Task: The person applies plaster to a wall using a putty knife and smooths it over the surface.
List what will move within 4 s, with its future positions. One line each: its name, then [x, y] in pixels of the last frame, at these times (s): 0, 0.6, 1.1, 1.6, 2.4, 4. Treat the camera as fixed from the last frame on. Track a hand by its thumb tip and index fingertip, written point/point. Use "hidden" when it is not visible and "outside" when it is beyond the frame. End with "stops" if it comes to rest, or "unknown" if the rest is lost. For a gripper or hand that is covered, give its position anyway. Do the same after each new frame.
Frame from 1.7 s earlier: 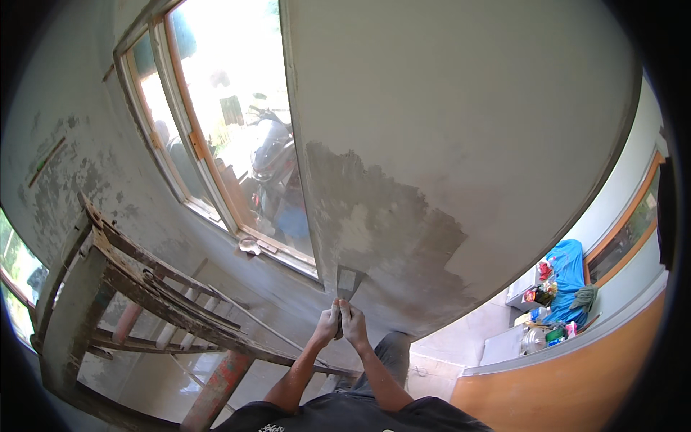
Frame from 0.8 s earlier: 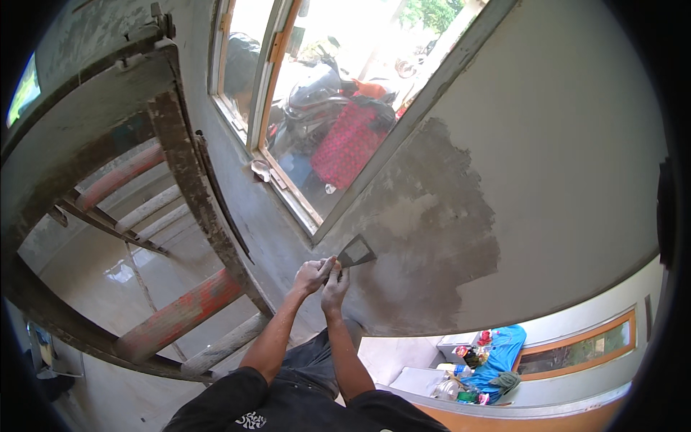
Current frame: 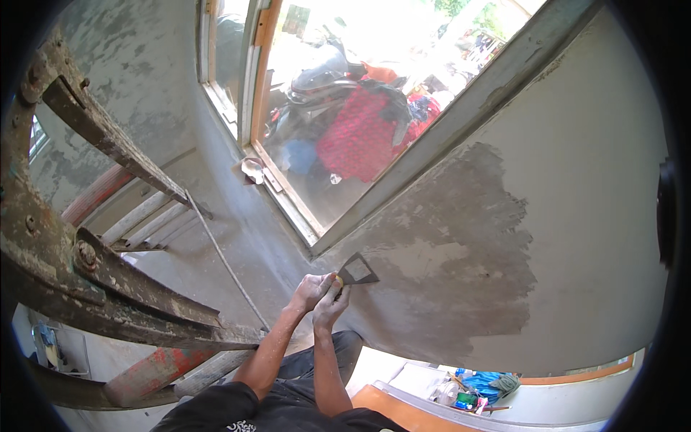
metal putty knife: [347, 275] [355, 280] [347, 282] [352, 272] [383, 322] [339, 264]
left hand: [334, 274]/[335, 282] [339, 277]/[340, 285] [336, 281]/[336, 290] [338, 273]/[338, 283] [359, 331]/[349, 335] [220, 313]/[199, 296]
right hand: [337, 279]/[334, 276] [343, 283]/[339, 280] [340, 287]/[335, 285] [342, 280]/[337, 276] [377, 331]/[365, 327] [349, 270]/[362, 235]

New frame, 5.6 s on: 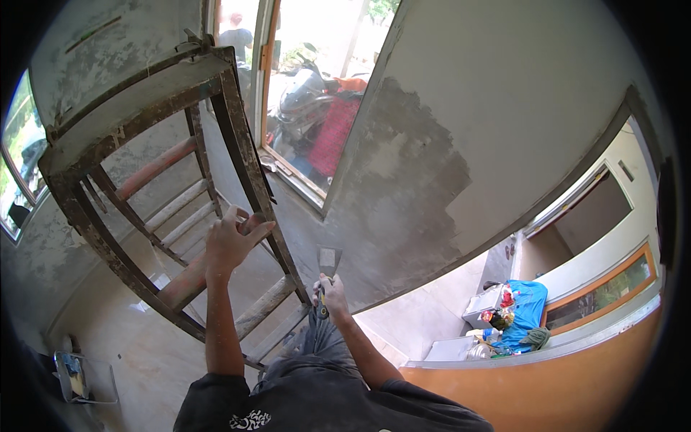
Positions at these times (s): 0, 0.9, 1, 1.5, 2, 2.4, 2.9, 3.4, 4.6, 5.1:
metal putty knife: [326, 276] [323, 278] [319, 273] [343, 252] [353, 228] [359, 214] [364, 211] [367, 213] [374, 215] [373, 215]
left hand: [270, 225]/[245, 222] [266, 229]/[239, 221] [261, 227]/[234, 216] [250, 230]/[229, 219] [241, 223]/[219, 204] [236, 221]/[226, 212] [351, 222]/[349, 225] [356, 222]/[359, 235] [357, 223]/[360, 221] [358, 221]/[361, 220]
right hand: [323, 275]/[323, 281] [323, 276]/[317, 282] [318, 275]/[312, 280] [344, 253]/[334, 253] [355, 229]/[343, 231] [361, 215]/[349, 228] [363, 210]/[350, 222] [369, 208]/[353, 220] stops

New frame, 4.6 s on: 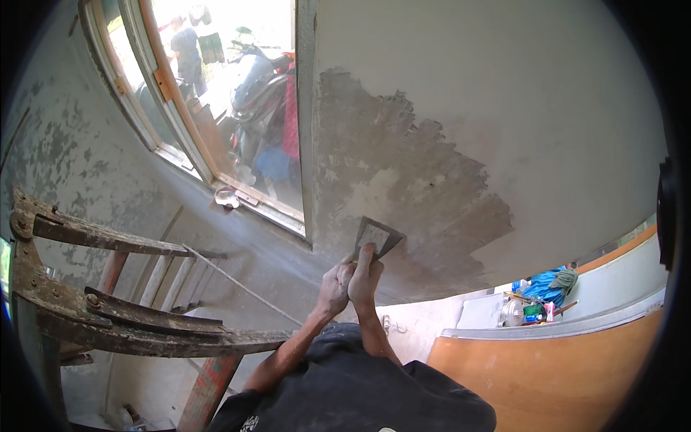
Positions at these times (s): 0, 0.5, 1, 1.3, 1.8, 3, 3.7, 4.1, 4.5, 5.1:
metal putty knife: [370, 247] [369, 249] [375, 235] [370, 239] [376, 236] [381, 238] [377, 234] [375, 239] [371, 244] [373, 245]
left hand: [351, 265]/[355, 255] [352, 263]/[355, 253] [356, 253]/[361, 249] [356, 263]/[358, 258] [355, 256]/[360, 246] [364, 255]/[366, 243] [360, 252]/[363, 242] [357, 256]/[362, 247] [355, 260]/[362, 254] [354, 264]/[362, 257]
right hand: [368, 246]/[347, 265] [367, 244]/[347, 263] [376, 230]/[354, 258] [368, 237]/[349, 262] [372, 234]/[354, 261] [379, 233]/[358, 257] [371, 227]/[356, 255] [371, 234]/[355, 259] [368, 240]/[353, 264] [372, 241]/[354, 266]

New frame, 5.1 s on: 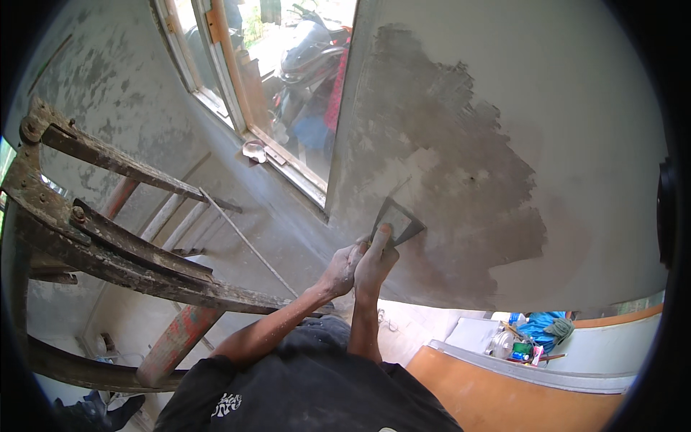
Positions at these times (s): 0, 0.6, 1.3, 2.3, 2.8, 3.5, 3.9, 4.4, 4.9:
metal putty knife: [389, 230] [385, 233] [382, 223] [373, 233] [374, 223] [377, 218] [377, 220] [375, 225] [381, 203]
left hand: [364, 245]/[374, 241] [363, 246]/[370, 238] [362, 241]/[366, 234] [368, 260]/[365, 252] [361, 243]/[363, 240] [361, 241]/[363, 237] [359, 242]/[365, 242] [365, 256]/[363, 234] [361, 224]/[367, 224]
right hand: [388, 225]/[364, 248] [383, 228]/[362, 248] [379, 218]/[359, 243] [372, 226]/[353, 248] [373, 215]/[353, 237] [374, 213]/[354, 238] [374, 218]/[352, 243] [374, 221]/[353, 246] unknown

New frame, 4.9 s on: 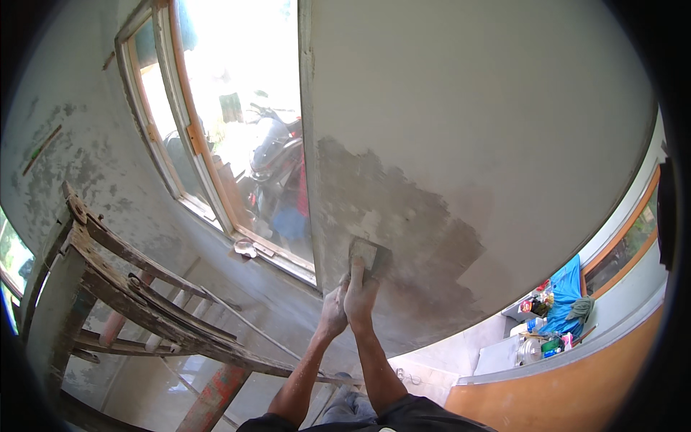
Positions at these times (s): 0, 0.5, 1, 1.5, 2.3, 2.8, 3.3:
metal putty knife: [362, 265] [366, 275] [365, 260] [353, 325] [362, 288] [357, 283] [357, 283]
left hand: [349, 285]/[355, 286] [359, 302]/[358, 290] [358, 287]/[358, 278] [354, 347]/[353, 337] [350, 305]/[355, 308] [345, 300]/[351, 300] [341, 301]/[349, 303]

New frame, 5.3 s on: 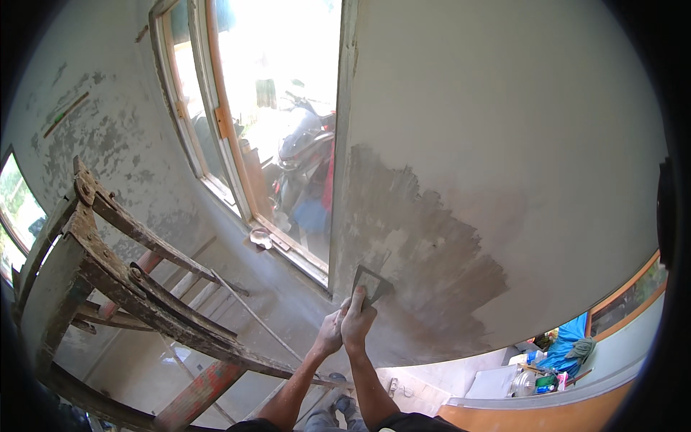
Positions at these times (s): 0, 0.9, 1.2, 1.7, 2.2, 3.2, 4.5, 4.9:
metal putty knife: [364, 292] [366, 290] [365, 295] [365, 285] [365, 277] [371, 288] [369, 284] [374, 289]
left hand: [346, 306]/[354, 307] [362, 318]/[357, 297] [349, 311]/[355, 313] [349, 308]/[352, 303] [352, 307]/[352, 291] [356, 314]/[360, 301] [348, 300]/[355, 298] [352, 306]/[359, 301]

